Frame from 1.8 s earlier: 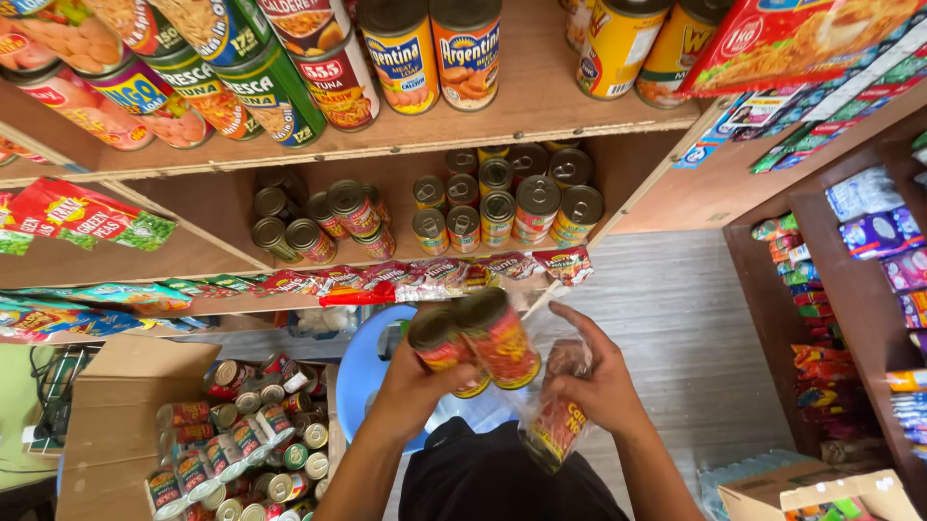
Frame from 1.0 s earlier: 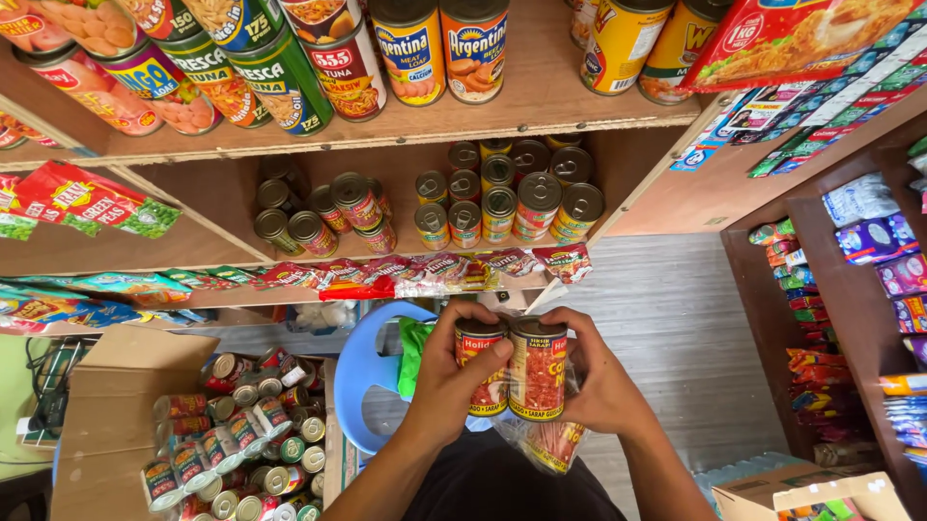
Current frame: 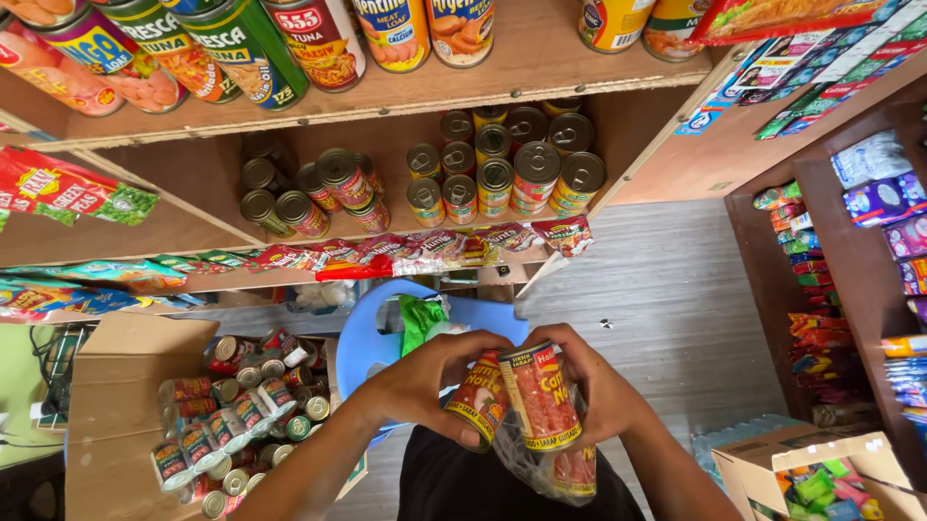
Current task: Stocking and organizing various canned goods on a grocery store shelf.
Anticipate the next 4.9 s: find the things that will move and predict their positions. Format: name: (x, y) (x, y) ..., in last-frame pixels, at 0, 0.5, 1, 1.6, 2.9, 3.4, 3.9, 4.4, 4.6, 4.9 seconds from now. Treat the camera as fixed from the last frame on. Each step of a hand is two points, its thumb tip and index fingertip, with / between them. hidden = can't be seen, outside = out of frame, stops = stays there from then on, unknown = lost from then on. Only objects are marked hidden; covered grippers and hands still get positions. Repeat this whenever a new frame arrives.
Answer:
red Holiday Carne Norte can: (479, 397) (468, 400) (509, 353) (486, 370) (474, 337) (470, 327) (481, 327) (490, 356) (494, 372) (500, 373)
red Holiday Carne Norte can: (540, 397) (540, 398) (557, 337) (532, 357) (499, 348) (511, 345) (518, 354) (535, 381) (546, 379) (562, 368)
pair of red Carne Norte cans: (572, 467) (584, 469) (567, 429) (567, 432) (570, 418) (549, 426) (553, 429) (565, 444) (575, 449) (576, 440)
clear plastic wrap: (539, 460) (536, 465) (548, 422) (547, 428) (542, 412) (536, 415) (538, 420) (546, 439) (555, 443) (559, 433)
left hand: (471, 443)/(512, 354) (446, 414)/(527, 377) (522, 392)/(517, 314) (524, 382)/(470, 388) (502, 387)/(491, 362) (518, 383)/(498, 368) (511, 406)/(480, 370) (477, 393)/(493, 366) (509, 416)/(506, 361) (528, 423)/(505, 346)
right hand: (552, 456)/(529, 343) (562, 453)/(518, 348) (554, 388)/(563, 296) (533, 407)/(536, 313) (509, 353)/(505, 310) (510, 333)/(498, 318) (532, 350)/(521, 322) (571, 392)/(534, 338) (593, 385)/(541, 335) (611, 382)/(559, 330)

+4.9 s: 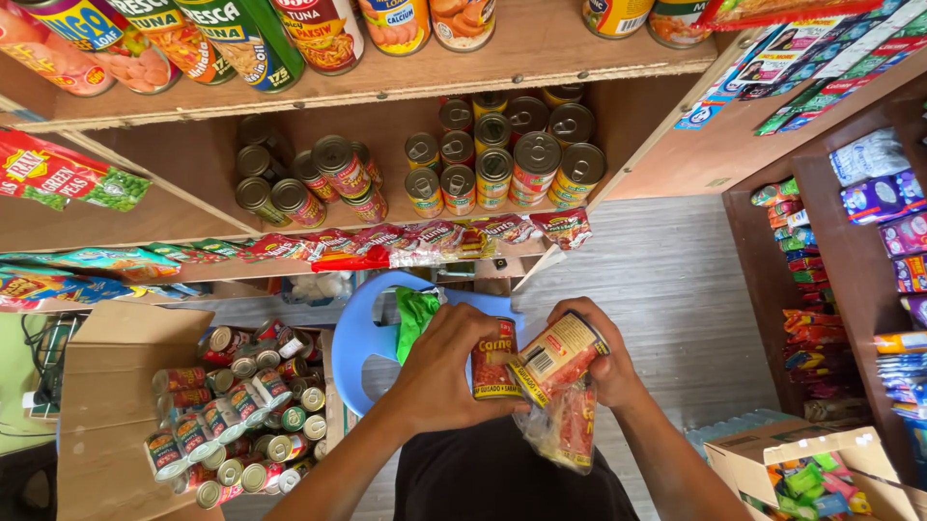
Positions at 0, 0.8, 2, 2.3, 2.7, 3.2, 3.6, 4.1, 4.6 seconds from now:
red Holiday Carne Norte can: (495, 360) (451, 340) (491, 351) (468, 326) (465, 334) (344, 299) (401, 308) (481, 338) (492, 296)
red Holiday Carne Norte can: (558, 356) (543, 303) (545, 320) (544, 328) (571, 311) (676, 302) (595, 314) (550, 322) hidden
pair of red Carne Norte cans: (571, 427) (524, 387) (522, 402) (522, 402) (541, 389) (596, 378) (583, 399) (569, 399) (552, 398)
clear plastic wrap: (555, 420) (522, 367) (520, 384) (513, 381) (529, 364) (595, 346) (564, 368) (549, 381) (538, 367)
left hand: (524, 409)/(501, 333) (502, 357)/(455, 331) (510, 377)/(491, 327) (486, 327)/(472, 302) (450, 326)/(456, 291) (315, 285)/(352, 282) (366, 286)/(404, 276) (507, 352)/(503, 308) (507, 333)/(507, 296)
right hand: (607, 369)/(554, 319) (556, 327)/(574, 286) (550, 349)/(578, 310) (552, 364)/(580, 318) (583, 344)/(602, 312) (702, 327)/(697, 304) (630, 327)/(622, 290) (560, 340)/(572, 294) (528, 354)/(541, 299)

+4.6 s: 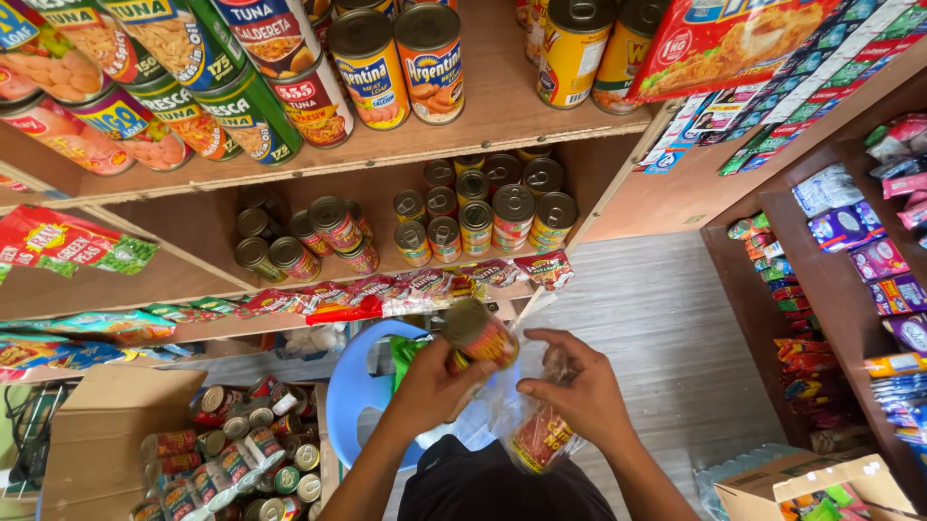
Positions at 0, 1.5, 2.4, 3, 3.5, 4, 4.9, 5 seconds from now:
red Holiday Carne Norte can: (478, 336) (516, 85) (488, 25) outside (502, 4) hidden hidden hidden
red Holiday Carne Norte can: hidden (550, 364) (548, 366) (548, 363) (540, 351) (477, 371) (469, 381) (460, 378)
pair of red Carne Norte cans: (543, 436) (543, 459) (547, 451) (547, 444) (548, 455) (534, 458) (538, 470) (541, 473)
clear plastic wrap: (529, 405) (529, 431) (524, 424) (526, 418) (536, 429) (523, 434) (517, 446) (516, 442)
left hand: (495, 371)/(494, 336) (507, 131)/(544, 27) (486, 43)/outside outside (585, 221)/(556, 158) (489, 361)/(483, 330) (470, 359)/(476, 343) (457, 354)/(465, 340)
right hand: (518, 393)/(527, 338) (534, 404)/(532, 385) (530, 407)/(526, 385) (532, 405)/(527, 381) (529, 393)/(526, 379) (512, 391)/(514, 384) (514, 409)/(515, 403) (519, 412)/(519, 405)

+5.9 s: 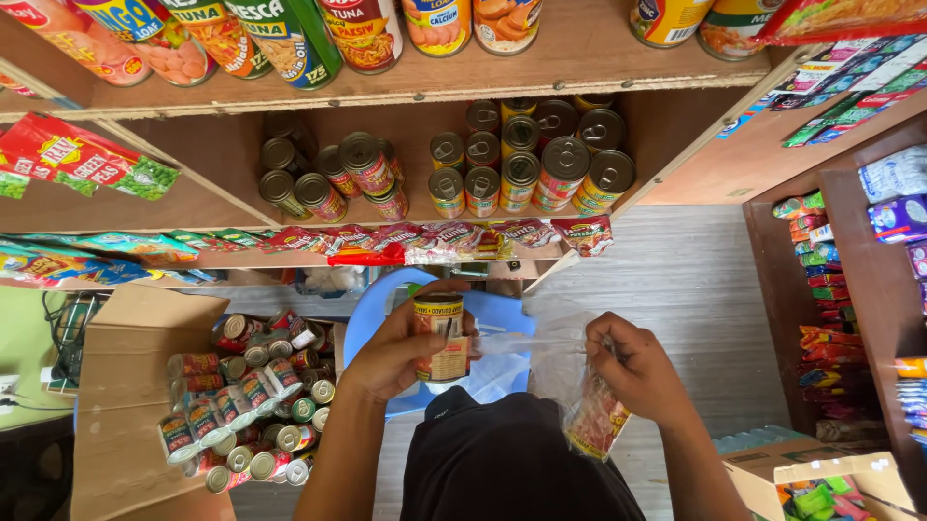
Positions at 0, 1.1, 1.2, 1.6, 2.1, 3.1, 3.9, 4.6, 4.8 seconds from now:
red Holiday Carne Norte can: (440, 337) (440, 337) (443, 332) (445, 332) (449, 333) (468, 358) (440, 352) (472, 348) (485, 332)
pair of red Carne Norte cans: (600, 417) (618, 406) (626, 403) (630, 401) (631, 410) (648, 349) (580, 378) (564, 380) (563, 376)
clear plastic wrap: (572, 365) (592, 365) (603, 360) (612, 355) (613, 358) (663, 296) (562, 348) (550, 338) (553, 341)
left hand: (440, 347)/(461, 286) (449, 337)/(457, 284) (461, 363)/(456, 280) (467, 369)/(457, 287) (466, 367)/(451, 286) (464, 398)/(484, 330) (447, 351)/(455, 295) (483, 357)/(478, 290) (496, 358)/(489, 278)
right hand: (590, 352)/(594, 353) (616, 340)/(617, 340) (628, 336)/(627, 336) (645, 337)/(643, 337) (649, 337)/(652, 341) (717, 276)/(707, 283) (566, 310)/(584, 315) (559, 307)/(559, 295) (564, 306)/(560, 290)

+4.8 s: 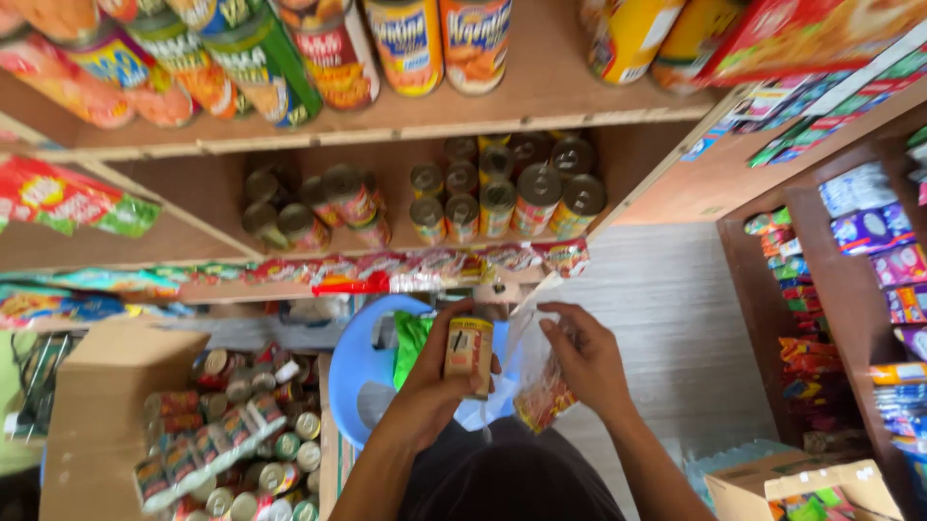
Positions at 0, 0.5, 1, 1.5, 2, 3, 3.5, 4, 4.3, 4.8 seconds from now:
red Holiday Carne Norte can: (468, 356) (508, 270) outside outside outside outside hidden hidden hidden hidden
pair of red Carne Norte cans: (547, 397) (555, 399) (555, 407) (561, 409) (558, 408) (556, 405) (560, 399) (498, 408) (446, 415) (443, 407)
clear plastic wrap: (536, 362) (540, 360) (541, 367) (546, 369) (543, 368) (543, 366) (553, 353) (490, 361) (432, 360) (421, 359)
left hand: (478, 382)/(469, 303) (510, 313)/(489, 226) outside outside outside outside (571, 41)/outside (493, 382)/(487, 332) (416, 366)/(413, 347) (373, 366)/(374, 349)
right hand: (544, 326)/(540, 311) (554, 326)/(556, 302) (555, 335)/(556, 313) (564, 334)/(567, 314) (562, 336)/(564, 315) (560, 333)/(562, 314) (569, 329)/(572, 310) (508, 322)/(510, 308) (485, 333)/(483, 322) (472, 425)/(463, 375)

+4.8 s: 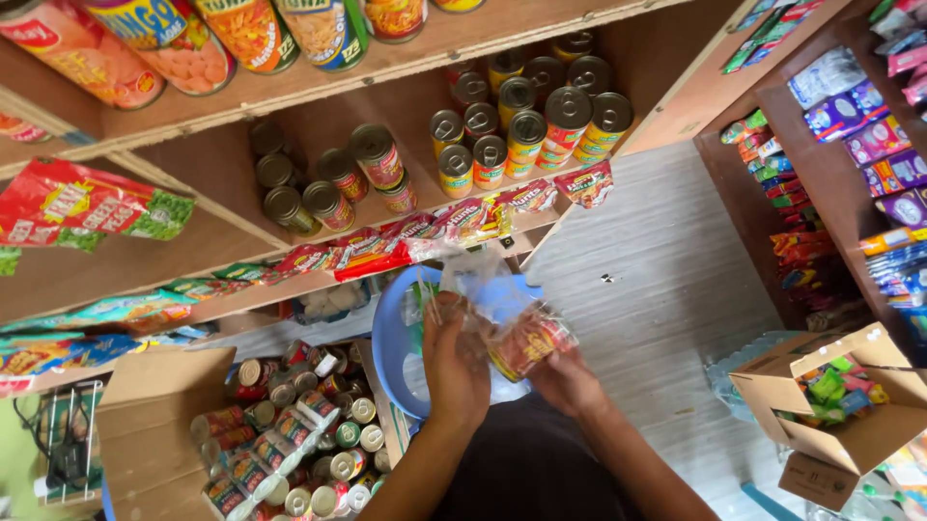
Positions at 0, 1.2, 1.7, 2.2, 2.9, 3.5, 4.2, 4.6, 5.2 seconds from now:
pair of red Carne Norte cans: (530, 344) (522, 340) (518, 328) (509, 332) (485, 349) (511, 343) (543, 295) (633, 65) outside
clear plastic wrap: (495, 304) (518, 330) (524, 324) (554, 312) (553, 323) (537, 402) (599, 328) (618, 156) (624, 102)
left hand: (459, 317)/(453, 301) (504, 357)/(504, 301) (513, 354)/(489, 302) (499, 369)/(477, 309) (478, 375)/(455, 314) (489, 333)/(482, 287) (521, 331)/(541, 245) (641, 188)/(657, 46) outside
right hand: (559, 356)/(529, 315) (555, 307)/(536, 291) (578, 292)/(543, 291) (609, 273)/(575, 286) (577, 280)/(567, 273) (527, 385)/(533, 281) (550, 337)/(568, 256) (602, 152)/(643, 70) (596, 70)/outside

